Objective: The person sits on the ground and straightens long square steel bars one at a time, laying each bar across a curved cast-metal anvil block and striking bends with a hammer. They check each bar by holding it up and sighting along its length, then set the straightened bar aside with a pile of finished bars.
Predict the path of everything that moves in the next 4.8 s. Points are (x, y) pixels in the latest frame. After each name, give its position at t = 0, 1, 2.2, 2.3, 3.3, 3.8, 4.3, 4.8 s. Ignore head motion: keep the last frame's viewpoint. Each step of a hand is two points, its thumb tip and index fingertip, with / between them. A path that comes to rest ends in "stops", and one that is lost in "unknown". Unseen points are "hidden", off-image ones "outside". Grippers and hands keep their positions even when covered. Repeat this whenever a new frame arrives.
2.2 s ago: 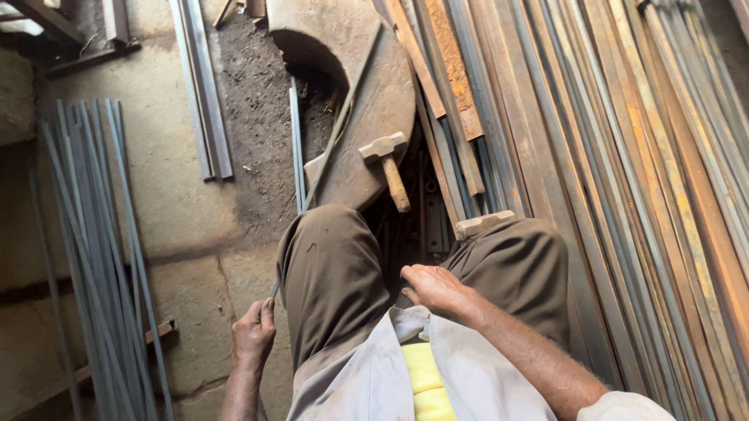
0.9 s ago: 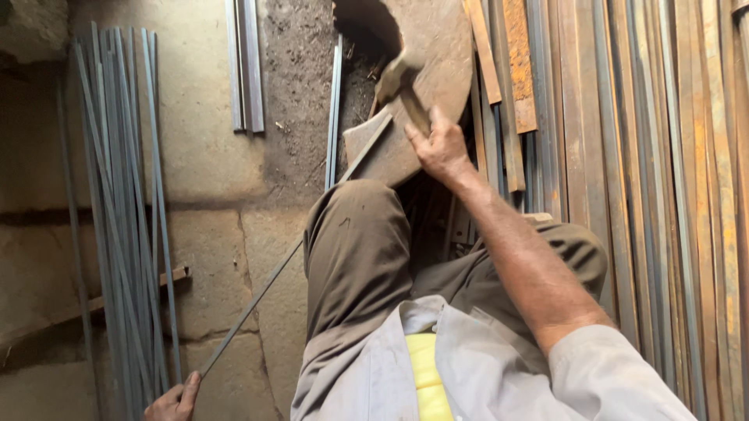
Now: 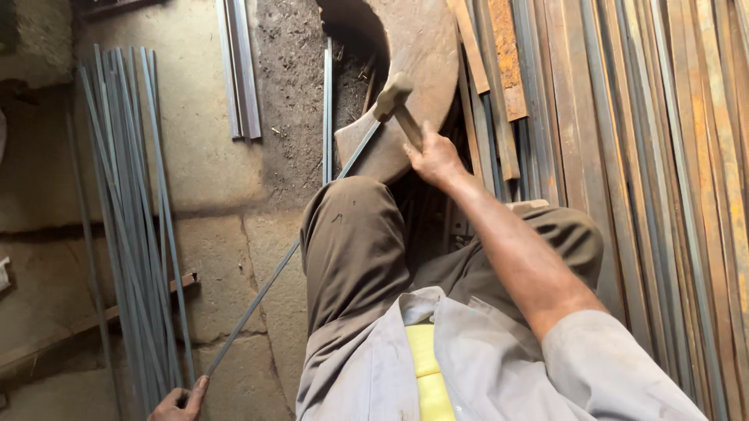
long square steel bar: (287, 258) (381, 61) (565, 104) (564, 104) (376, 122) (383, 118) (380, 119) (377, 131)
wooden-handled hammer: (401, 110) (411, 154) (411, 154) (411, 154) (412, 141) (414, 92) (405, 52) (398, 72)
left hand: (207, 373)/(192, 404) (308, 189)/(300, 194) (538, 87)/(553, 90) (536, 87)/(553, 91) (301, 253)/(302, 260) (303, 258)/(303, 260) (298, 265)/(298, 266) (293, 279)/(295, 279)
right hand: (403, 144)/(419, 136) (433, 254)/(437, 238) (628, 214)/(561, 230) (637, 221)/(563, 233) (428, 176)/(441, 162) (424, 112)/(422, 125) (410, 90)/(427, 77) (404, 102)/(420, 83)

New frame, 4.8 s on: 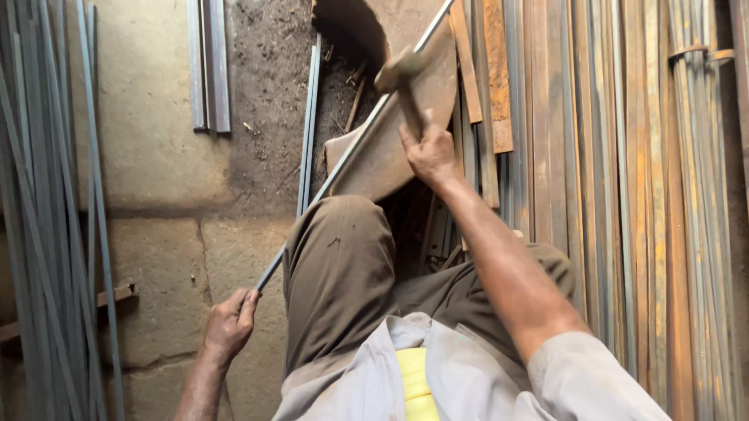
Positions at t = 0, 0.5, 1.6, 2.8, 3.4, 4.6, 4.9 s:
long square steel bar: (358, 140) (355, 144) (371, 89) (600, 152) (628, 167) (485, 124) (344, 120)
wooden-handled hammer: (405, 91) (402, 97) (415, 168) stops
left hand: (253, 293)/(254, 292) (248, 297)/(252, 301) (266, 227)/(264, 228) (556, 128)/(590, 131) (579, 131)/(603, 143) (469, 113)/(468, 129) (282, 198)/(280, 214)
right hand: (398, 119)/(415, 102) (400, 122)/(414, 112) (402, 192)/(417, 174) (666, 303)/(597, 303) (694, 311)/(640, 330) (445, 295)/(426, 326) (394, 236)/(392, 230)

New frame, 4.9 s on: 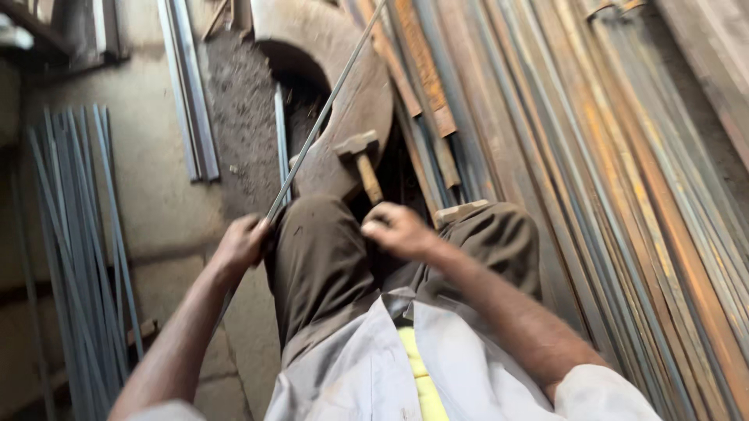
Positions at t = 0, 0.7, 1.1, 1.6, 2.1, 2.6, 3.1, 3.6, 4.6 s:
long square steel bar: (308, 143) (281, 251) (289, 254) (289, 259) (294, 212) (326, 90) (396, 94) (452, 91) (464, 92)
wooden-handled hammer: (363, 160) (363, 151) (365, 60) (350, 44) (354, 145) stops
left hand: (268, 220)/(270, 235) (190, 406)/outside (197, 413)/outside (205, 416)/outside (231, 368)/(232, 367) (286, 196)/(279, 199) (407, 102)/(414, 118) (437, 90)/(463, 96) (447, 99)/(472, 104)
right hand: (366, 228)/(366, 225) (367, 160)/(368, 174) (366, 104)/(376, 95) (362, 94)/(372, 95) (360, 175)/(371, 183) (399, 234)/(405, 221) (417, 219)/(383, 230) (503, 132)/(442, 146) (539, 165)/(481, 192)

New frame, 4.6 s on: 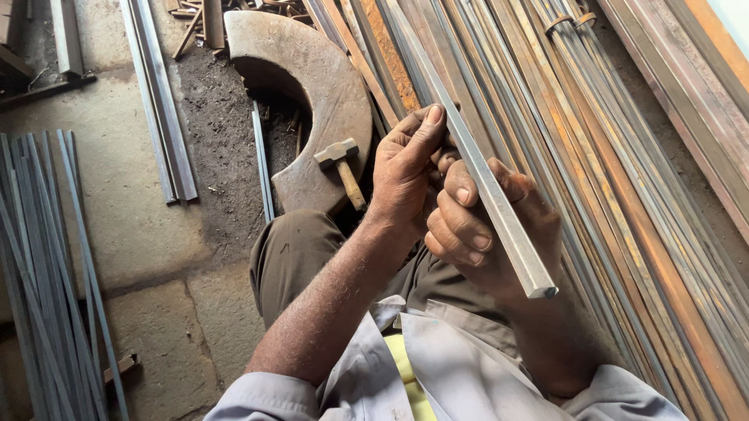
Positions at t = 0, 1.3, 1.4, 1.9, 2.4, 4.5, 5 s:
long square steel bar: (447, 105) (303, 159) (305, 159) (313, 157) (313, 160) (71, 288) (130, 364)
wooden-handled hammer: (343, 167) (343, 167) (336, 165) (314, 102) (336, 101) (350, 172) (350, 172)
left hand: (429, 112)/(453, 116) (264, 272)/(275, 272) (267, 270)/(278, 269) (273, 279)/(283, 281) (270, 289)/(280, 290) unknown
right hand: (523, 172)/(471, 200) (359, 204)/(370, 182) (353, 200)/(365, 189) (350, 137)/(352, 144) (347, 145)/(355, 146) (190, 266)/(179, 202) (200, 296)/(179, 260)

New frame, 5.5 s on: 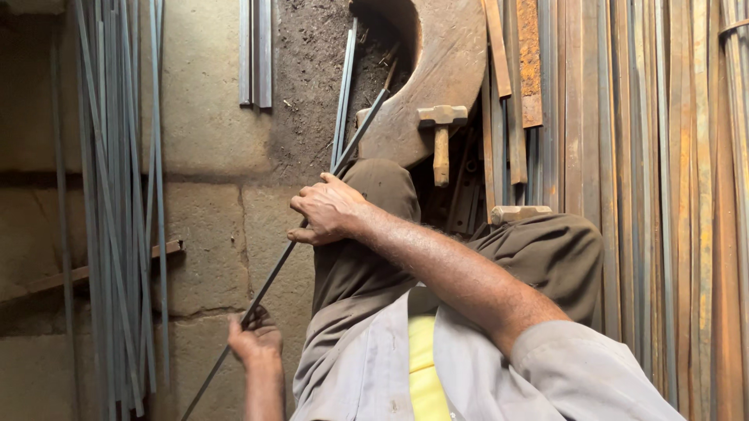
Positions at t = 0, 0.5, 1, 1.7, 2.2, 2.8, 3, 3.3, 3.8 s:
long square steel bar: (284, 257) (267, 259) (281, 251) (272, 266) (276, 265) (276, 264) (282, 261) (335, 178) (323, 179)
wooden-handled hammer: (441, 132) (441, 132) (441, 132) (415, 97) (404, 105) (415, 108) (438, 126) (443, 137) (457, 145)
left hand: (222, 307)/(239, 310) (247, 288)/(241, 300) (236, 310)/(236, 326) (225, 322)/(226, 346) (233, 318)/(231, 334) (227, 316)/(226, 344) (249, 297)/(248, 328) (305, 229)/(305, 242) (289, 283)/(276, 283)
right hand: (291, 239)/(307, 212) (411, 169)/(421, 153) (431, 150)/(434, 160) (405, 132)/(418, 122) (398, 135)/(414, 136) (408, 139)/(421, 136) (423, 160)/(430, 169) (427, 168)/(429, 180) (420, 178)/(437, 162)

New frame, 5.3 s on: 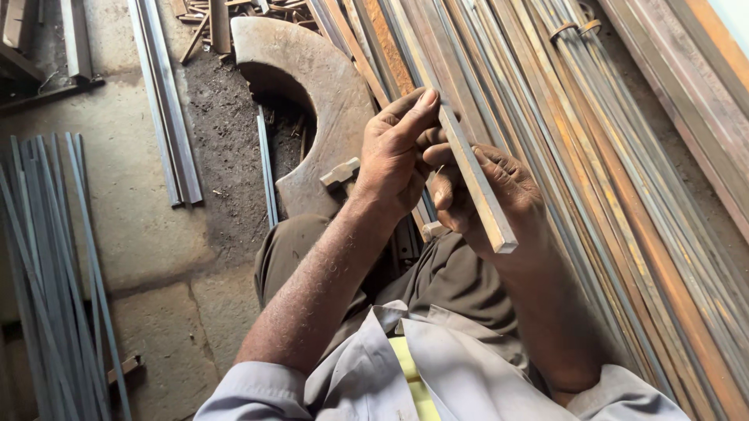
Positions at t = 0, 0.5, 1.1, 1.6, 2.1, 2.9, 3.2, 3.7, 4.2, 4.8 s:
long square steel bar: (440, 103) (442, 99) (386, 119) (310, 157) (317, 169) (307, 176) (310, 153) (352, 129) (445, 113) (439, 115)
wooden-handled hammer: (346, 181) (346, 181) (346, 181) (346, 181) (329, 134) (352, 176) stops
left hand: (425, 95)/(443, 94) (426, 93)/(453, 87) (374, 105)/(389, 111) (262, 275)/(268, 283) (269, 289)/(274, 296) (251, 324)/(256, 337) (247, 320)/(253, 330) (337, 217)/(346, 224) (432, 120)/(463, 113) (427, 124)/(452, 127)
right hand: (485, 149)/(433, 149) (495, 145)/(434, 154) (403, 216)/(378, 227) (364, 203)/(372, 192) (350, 153)/(354, 168) (357, 193)/(366, 206) (369, 197)/(377, 192) (420, 237)/(408, 240) (521, 218)/(460, 195) (513, 229)/(450, 219)

